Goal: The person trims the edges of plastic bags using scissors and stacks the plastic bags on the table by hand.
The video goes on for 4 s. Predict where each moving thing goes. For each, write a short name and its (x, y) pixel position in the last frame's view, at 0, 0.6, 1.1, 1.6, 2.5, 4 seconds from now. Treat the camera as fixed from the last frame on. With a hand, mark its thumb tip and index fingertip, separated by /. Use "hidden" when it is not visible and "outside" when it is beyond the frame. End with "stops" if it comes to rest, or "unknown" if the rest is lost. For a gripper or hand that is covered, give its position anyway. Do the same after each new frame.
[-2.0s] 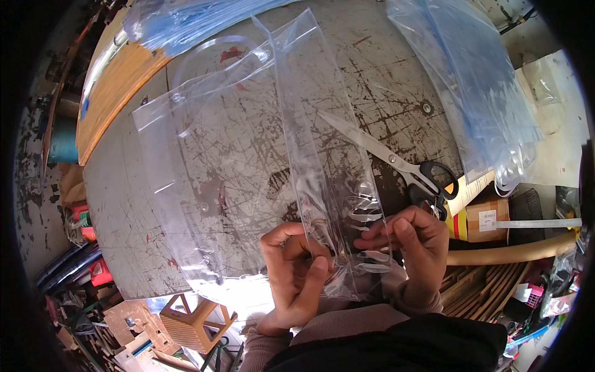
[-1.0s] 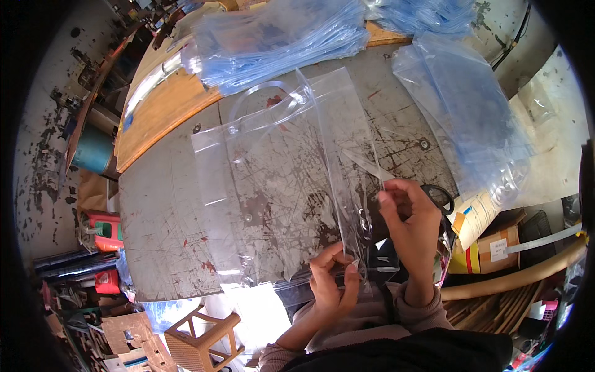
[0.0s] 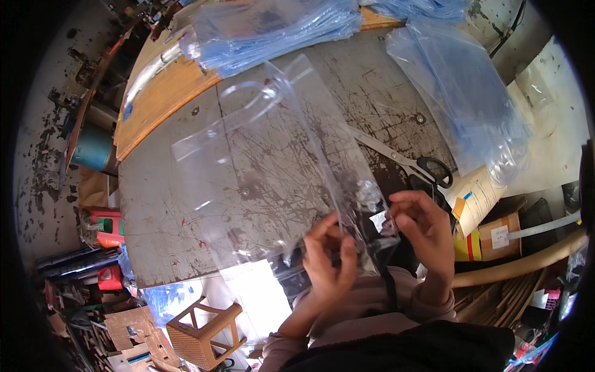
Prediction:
black-handled scissors: (403, 160) (403, 160) (403, 160) (403, 160) (411, 204) (404, 241)
left hand: (347, 239)/(327, 214) (340, 229)/(319, 204) (366, 246)/(357, 217) (368, 254)/(378, 232) (381, 255)/(386, 239) (382, 247)/(388, 232)
right hand: (392, 220)/(394, 199) (391, 228)/(389, 228) (394, 223)/(388, 228) (418, 213)/(414, 210) (411, 254)/(418, 214) (402, 284)/(406, 250)

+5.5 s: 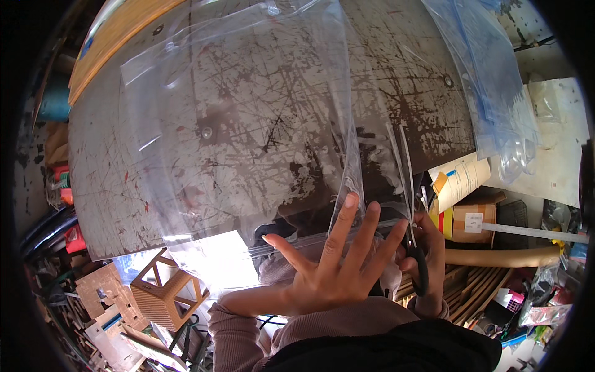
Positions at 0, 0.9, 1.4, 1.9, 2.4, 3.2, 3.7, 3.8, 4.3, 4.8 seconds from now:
clear plastic bag with handles: (258, 126) (256, 124) (255, 123) (258, 120) (266, 124) (311, 134) (273, 120) (268, 116) (272, 111) (273, 118)
black-handled scissors: (411, 228) (463, 164) (440, 102) (443, 104) stops
left hand: (394, 247)/(393, 224) (379, 251)/(392, 235) (371, 250)/(385, 235) (376, 259)/(387, 234) (368, 260)/(384, 240) (323, 286)/(346, 287) (346, 271)/(359, 255) (357, 261)/(369, 243) (361, 253)/(374, 235) (389, 267)/(400, 256)
right hand: (403, 270)/(404, 222) (444, 200)/(464, 166) (448, 146)/(457, 116) (447, 151)/(454, 131) (415, 169)/(420, 160) (545, 54)/(550, 61) unknown

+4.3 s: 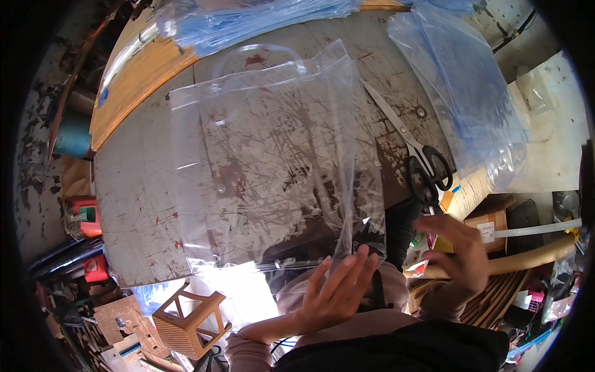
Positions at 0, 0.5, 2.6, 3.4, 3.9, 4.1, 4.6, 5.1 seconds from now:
clear plastic bag with handles: (274, 163) (274, 171) hidden (266, 188) (277, 182) (274, 182) (280, 183) (279, 191)
black-handled scissors: (409, 139) (409, 139) (414, 144) (418, 160) (410, 225) (394, 239) (390, 249) (413, 230)
left hand: (359, 277)/(369, 259) (385, 287)/(391, 276) unknown
right hand: (422, 256)/(426, 225) (383, 230)/(379, 224) (423, 165)/(432, 146) (421, 209)/(432, 169) (422, 263)/(394, 241) (409, 279)/(378, 258) (407, 279)/(360, 253) (385, 272)/(392, 243)

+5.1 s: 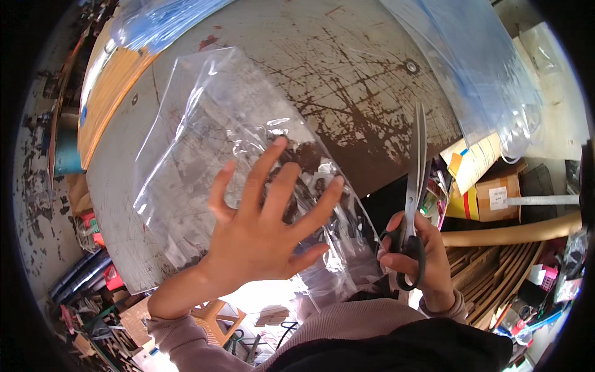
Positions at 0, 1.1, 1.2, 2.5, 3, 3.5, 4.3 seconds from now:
clear plastic bag with handles: (249, 181) (222, 199) (221, 199) (219, 199) (218, 195) stops
black-handled scissors: (411, 214) (393, 250) (392, 254) (380, 260) (378, 255) (382, 249) (378, 244)
left hand: (326, 241)/(330, 186) (323, 268)/(337, 251) (322, 268)/(337, 251) (317, 266)/(343, 242) (324, 259)/(348, 239) (328, 251)/(349, 236) (333, 252)/(348, 241)
right hand: (382, 261)/(390, 225) (380, 301)/(377, 251) (379, 305)/(376, 257) (388, 319)/(373, 268) (386, 317)/(374, 264) (402, 306)/(377, 261) (398, 300)/(372, 255)

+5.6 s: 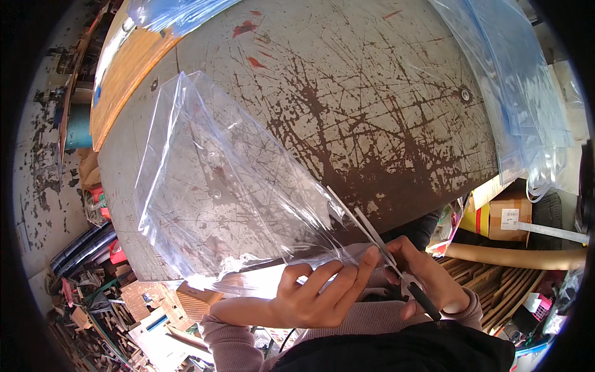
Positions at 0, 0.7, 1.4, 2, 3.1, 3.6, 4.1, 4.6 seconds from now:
black-handled scissors: (392, 265) (392, 274) (385, 282) (386, 267) (383, 267) (446, 171) (442, 148) (442, 150)
left hand: (347, 276)/(367, 254) (344, 270)/(355, 247) (341, 268)/(350, 249) (345, 273)/(361, 249) (346, 274)/(356, 239) (335, 281)/(329, 238) (335, 281)/(330, 276) (343, 288)/(338, 284)
right hand: (392, 322)/(385, 253) (397, 331)/(382, 274) (388, 342)/(375, 285) (377, 322)/(373, 261) (376, 321)/(375, 267) (432, 224)/(461, 178) (451, 196)/(460, 162) (364, 296)/(363, 286)

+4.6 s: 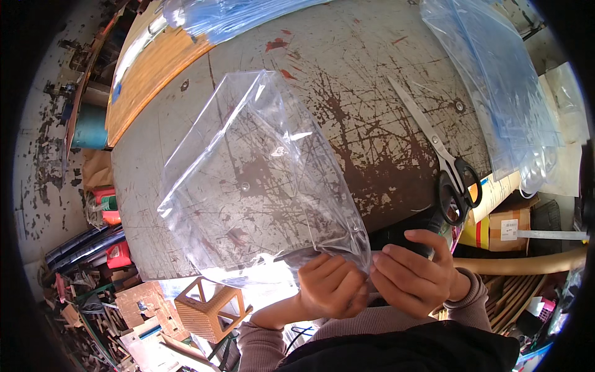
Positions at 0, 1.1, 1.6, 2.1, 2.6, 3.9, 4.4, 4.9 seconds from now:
clear plastic bag with handles: (260, 191) (264, 200) (276, 204) (275, 204) (277, 219) (274, 237) (277, 231) (302, 235)
black-handled scissors: (441, 151) (441, 151) (441, 151) (441, 151) (441, 151) (441, 151) (437, 150) (452, 182)
left hand: (357, 282)/(352, 279) (355, 272)/(343, 256) (360, 234)/(366, 229) (348, 230)/(371, 230) (323, 186)/(335, 184) (268, 180)/(303, 177) (350, 232)/(350, 214) (360, 222)/(375, 218)
right hand: (380, 283)/(379, 273) (379, 255)/(381, 246) (383, 263)/(392, 253) (387, 257)/(403, 252) (390, 262)/(401, 248) (436, 188)/(447, 173) (444, 196)/(454, 174) (458, 220)/(468, 179)

